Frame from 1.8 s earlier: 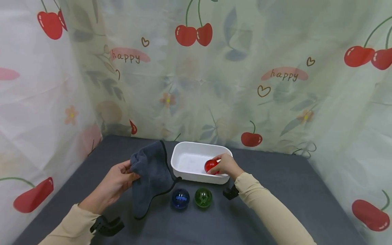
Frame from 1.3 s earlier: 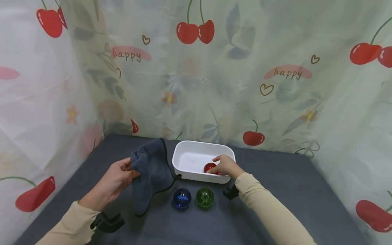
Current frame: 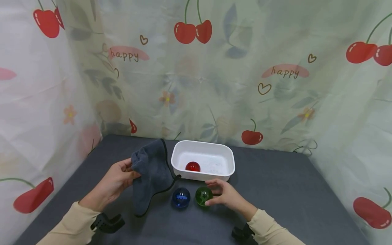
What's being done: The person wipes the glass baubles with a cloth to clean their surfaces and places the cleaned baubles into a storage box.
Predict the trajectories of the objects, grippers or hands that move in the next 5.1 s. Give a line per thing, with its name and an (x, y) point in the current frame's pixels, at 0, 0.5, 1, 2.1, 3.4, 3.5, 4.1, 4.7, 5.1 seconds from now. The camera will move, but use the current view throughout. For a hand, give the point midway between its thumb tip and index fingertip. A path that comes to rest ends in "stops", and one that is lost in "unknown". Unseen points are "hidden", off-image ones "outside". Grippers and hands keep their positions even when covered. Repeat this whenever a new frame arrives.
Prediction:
dark gray cloth: (151, 172) (151, 173) (152, 173) (190, 179) (194, 173) (192, 171) (190, 173) (190, 174) (191, 177)
green glass bauble: (204, 197) (204, 196) (207, 194) (207, 174) (208, 170) (208, 169) (204, 170) stops
left hand: (146, 162) (147, 163) (148, 163) (192, 169) (196, 164) (194, 163) stops
right hand: (205, 190) (202, 192) (204, 190) (205, 172) (205, 169) stops

